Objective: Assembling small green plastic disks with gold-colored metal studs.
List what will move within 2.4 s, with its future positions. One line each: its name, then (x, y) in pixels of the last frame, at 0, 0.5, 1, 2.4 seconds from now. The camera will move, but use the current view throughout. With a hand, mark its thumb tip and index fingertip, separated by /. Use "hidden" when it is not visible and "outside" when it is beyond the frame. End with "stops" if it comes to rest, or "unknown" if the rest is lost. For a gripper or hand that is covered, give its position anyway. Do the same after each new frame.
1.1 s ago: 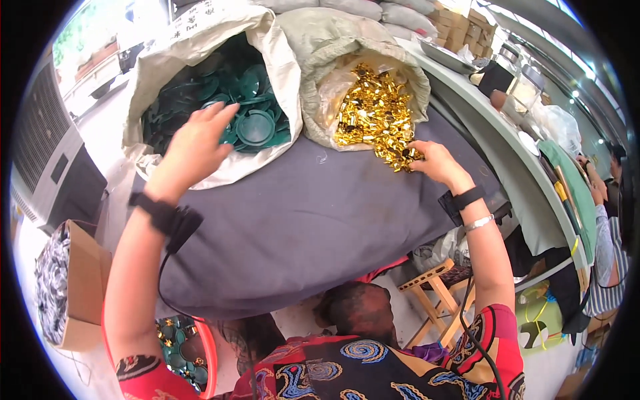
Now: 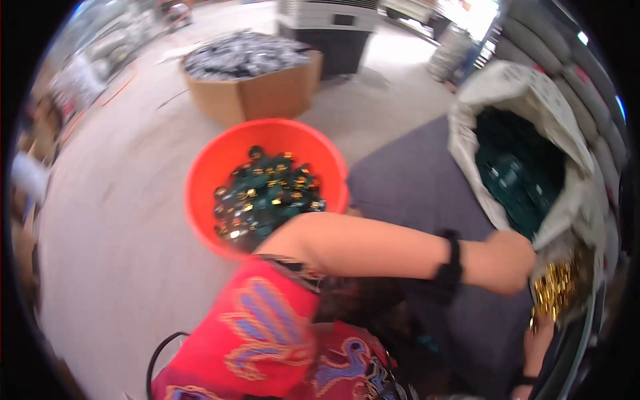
green plastic disk: hidden (472, 290) (459, 297) outside
gold metal stud: hidden (477, 311) (459, 308) outside
left hand: (509, 276)/(504, 272) (464, 304)/(469, 300) (437, 305)/(462, 291) (524, 359)/(544, 334)
right hand: (534, 328)/(537, 314) (468, 317)/(484, 301) (455, 313)/(449, 305) outside

